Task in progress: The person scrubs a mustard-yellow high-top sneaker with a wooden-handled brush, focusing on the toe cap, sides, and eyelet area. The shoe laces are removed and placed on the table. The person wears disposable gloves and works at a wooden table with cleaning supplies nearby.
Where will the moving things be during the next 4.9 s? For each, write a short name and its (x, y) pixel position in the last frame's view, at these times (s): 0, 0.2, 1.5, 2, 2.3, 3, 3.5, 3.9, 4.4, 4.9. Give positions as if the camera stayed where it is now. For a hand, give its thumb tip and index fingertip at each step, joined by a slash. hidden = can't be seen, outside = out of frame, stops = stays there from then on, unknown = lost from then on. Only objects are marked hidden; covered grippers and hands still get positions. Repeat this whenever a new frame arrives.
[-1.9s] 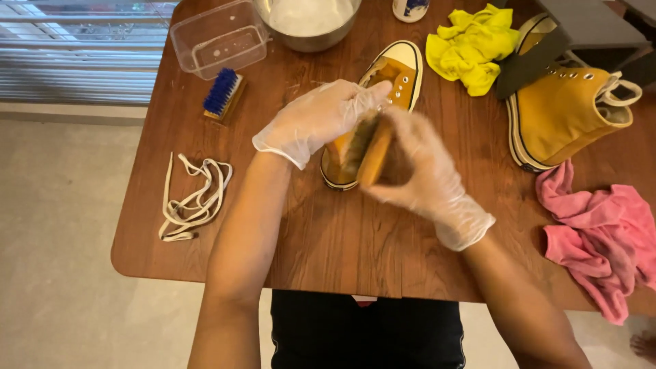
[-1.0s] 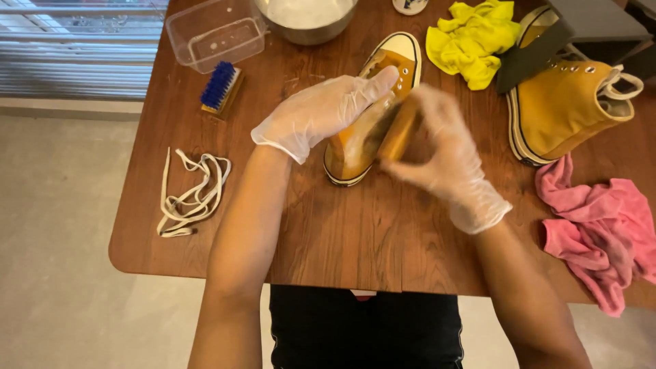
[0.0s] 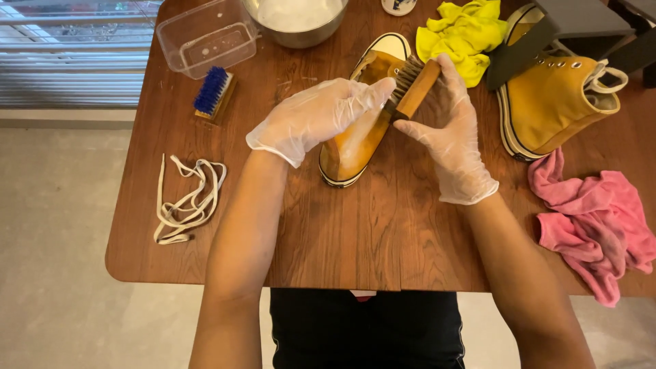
wooden brush with dark bristles: (414, 88) (418, 89) (406, 107) (387, 132) (393, 121) (368, 149) (420, 103) (370, 140) (350, 164) (355, 164)
left hand: (389, 80)/(346, 113) (388, 80)/(350, 117) (392, 96)/(360, 138) (398, 100)/(385, 123) (380, 105)/(366, 127) (365, 108)/(363, 121) (366, 104)/(364, 118) (358, 100)/(354, 120) (358, 103)/(353, 123) (360, 105)/(359, 124)
right hand: (397, 124)/(440, 56) (405, 132)/(444, 54) (375, 148)/(434, 72) (374, 173)/(409, 91) (374, 169)/(414, 91) (355, 191)/(379, 110) (389, 130)/(443, 76) (354, 178)/(389, 131) (341, 201)/(375, 162) (350, 192)/(383, 164)

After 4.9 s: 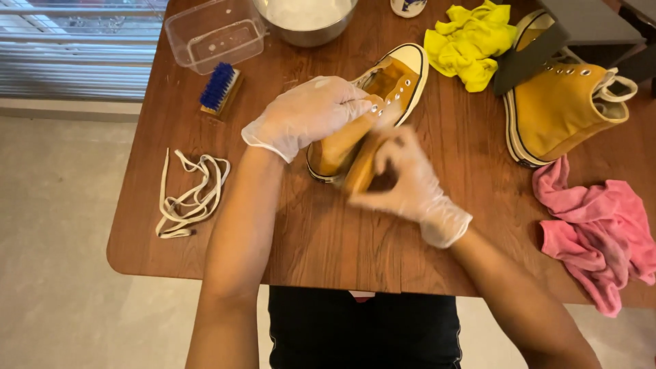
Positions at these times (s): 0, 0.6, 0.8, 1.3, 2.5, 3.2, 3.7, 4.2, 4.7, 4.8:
wooden brush with dark bristles: (360, 165) (362, 160) (394, 124) (386, 132) (369, 151) (370, 160) (355, 164) (357, 175) (356, 179) (374, 153)
left hand: (367, 106)/(365, 125) (367, 107)/(370, 121) (374, 106)/(378, 120) (385, 92)/(375, 123) (390, 92)/(386, 118) (394, 101)/(393, 117) (392, 93)/(391, 112) (387, 83)/(390, 117) (388, 90)/(376, 128) (391, 97)/(377, 128)
right hand: (353, 193)/(388, 166) (357, 196)/(390, 170) (367, 162)/(413, 152) (360, 171)/(412, 152) (360, 189)/(389, 169) (360, 192)/(390, 167) (347, 200)/(371, 172) (353, 210)/(374, 182) (353, 216)/(372, 186) (365, 194)/(392, 167)

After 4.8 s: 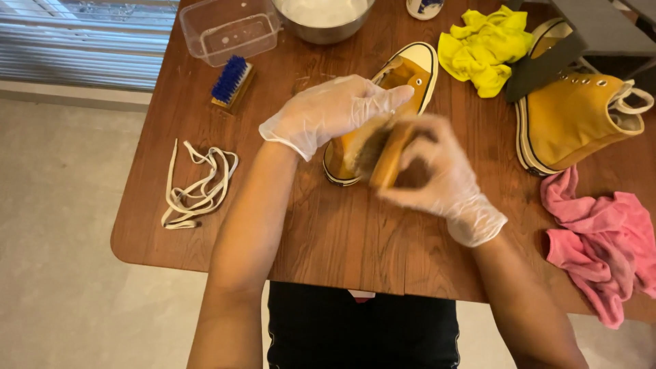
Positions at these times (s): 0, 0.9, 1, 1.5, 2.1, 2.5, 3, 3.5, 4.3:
wooden brush with dark bristles: (386, 154) (373, 171) (369, 176) (418, 130) (401, 139) (388, 165) (391, 144) (385, 156) (398, 150)
left hand: (408, 99)/(390, 129) (390, 116)/(387, 131) (389, 114)/(386, 131) (410, 102)/(385, 128) (405, 96)/(424, 112) (415, 103)/(422, 96) (417, 116)/(421, 89) (408, 131)/(420, 85) (415, 117)/(421, 93)
right hand: (375, 194)/(404, 169) (367, 206)/(396, 178) (366, 214)/(393, 186) (384, 166)/(435, 159) (372, 177)/(414, 140) (376, 201)/(385, 159) (371, 176)/(396, 126) (388, 167)/(388, 144) (392, 171)/(403, 137)

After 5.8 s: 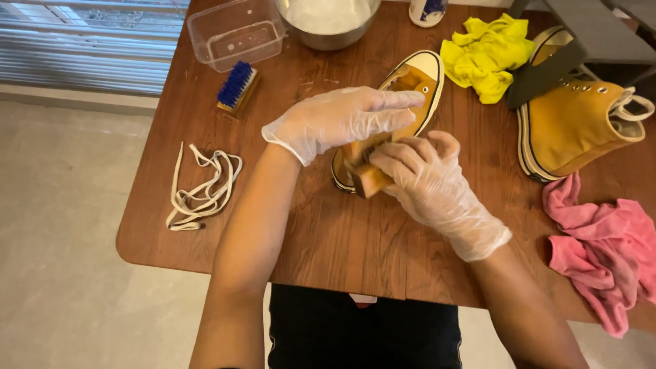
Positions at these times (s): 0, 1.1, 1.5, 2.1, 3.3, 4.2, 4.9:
wooden brush with dark bristles: (381, 169) (387, 162) (420, 130) (399, 155) (382, 165) (389, 165) (403, 175)
left hand: (416, 115)/(424, 98) (402, 89)/(420, 86) (413, 96)/(418, 101) (413, 102)/(414, 102) (371, 122)/(352, 120) (381, 126)/(354, 124) (380, 126)/(352, 113)
right hand: (380, 184)/(378, 155) (392, 176)/(388, 150) (413, 156)/(426, 116) (399, 173)/(403, 143) (376, 175)/(375, 155) (381, 179)/(385, 151) (405, 184)/(392, 158)

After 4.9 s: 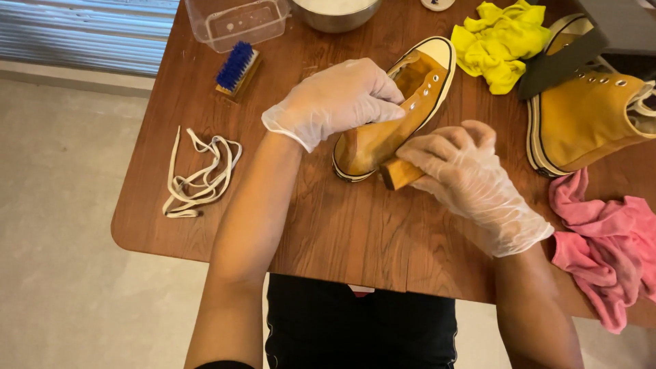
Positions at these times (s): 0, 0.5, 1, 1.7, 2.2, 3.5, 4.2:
wooden brush with dark bristles: (410, 167) (397, 171) (393, 146) (395, 138) (400, 179) (417, 140) (420, 148)
left hand: (390, 115)/(362, 101) (396, 114)/(363, 113) (410, 92)/(371, 107) (417, 89)/(374, 110) (421, 87)/(371, 102) (415, 96)/(395, 113) (387, 122)/(381, 126)
right hand: (411, 177)/(400, 150) (395, 180)/(388, 150) (388, 160)/(403, 139) (386, 152)/(404, 132) (397, 189)/(391, 160) (420, 146)/(428, 124) (414, 156)/(416, 133)

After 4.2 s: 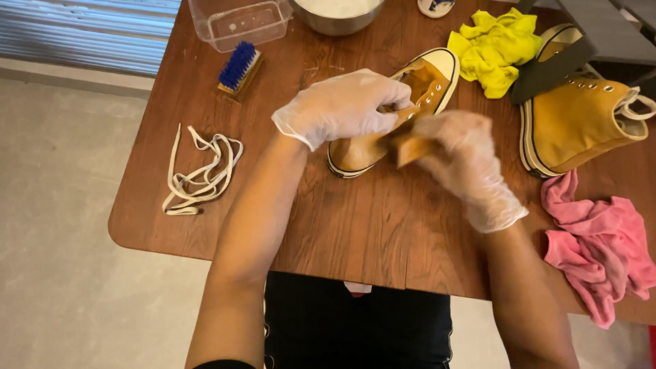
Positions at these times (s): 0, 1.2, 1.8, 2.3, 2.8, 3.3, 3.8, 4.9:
unlaced mustard-yellow high-top sneaker: (392, 113) (367, 108) (350, 113) (359, 112) (361, 114) (375, 115) (410, 113) (466, 107)
wooden brush with dark bristles: (419, 146) outside outside (257, 18) (258, 24) outside outside (498, 109)
left hand: (390, 118)/(383, 123) (382, 127)/(364, 128) (361, 125)/(370, 125) (369, 124)/(364, 132) (371, 123)/(363, 135) (378, 124)/(374, 130) (393, 104)/(383, 118) (451, 128)/(427, 133)
right hand: (413, 153)/(416, 131) (406, 14)/outside outside (264, 34)/(252, 3) (267, 35)/(255, 14) outside outside (468, 132)/(516, 81)

